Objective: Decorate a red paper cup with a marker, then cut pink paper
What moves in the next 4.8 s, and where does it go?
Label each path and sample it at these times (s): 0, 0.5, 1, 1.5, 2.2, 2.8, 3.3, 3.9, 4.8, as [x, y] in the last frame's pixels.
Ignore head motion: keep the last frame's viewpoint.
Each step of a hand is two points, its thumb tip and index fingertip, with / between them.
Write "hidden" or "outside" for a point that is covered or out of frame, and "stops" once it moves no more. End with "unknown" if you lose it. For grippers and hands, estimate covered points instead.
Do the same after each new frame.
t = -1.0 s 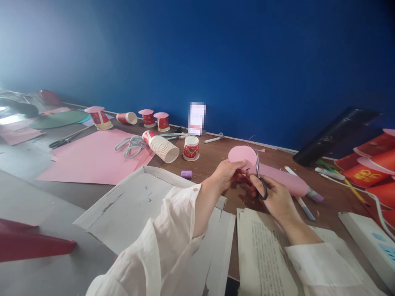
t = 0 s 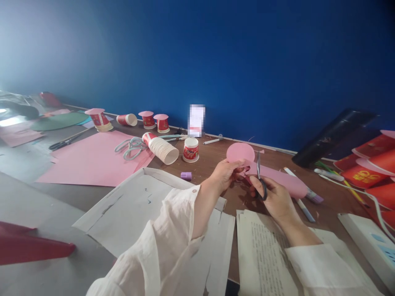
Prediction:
pink paper circle: [241, 155] [242, 156] [244, 158] [248, 159] stops

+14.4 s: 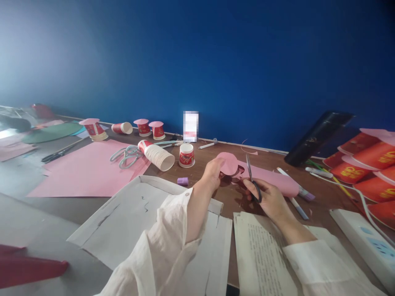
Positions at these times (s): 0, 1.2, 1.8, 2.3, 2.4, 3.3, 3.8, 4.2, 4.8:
pink paper circle: [227, 164] [228, 154] [231, 155] [227, 152] [227, 152] [230, 153] [230, 153] [231, 153] [235, 154]
right hand: [243, 181]/[243, 187] [241, 181]/[241, 193] [241, 181]/[239, 191] [238, 185]/[234, 184] [237, 187]/[234, 186] [239, 183]/[236, 191] [237, 187]/[237, 192] [243, 180]/[241, 190] [244, 179]/[242, 186]

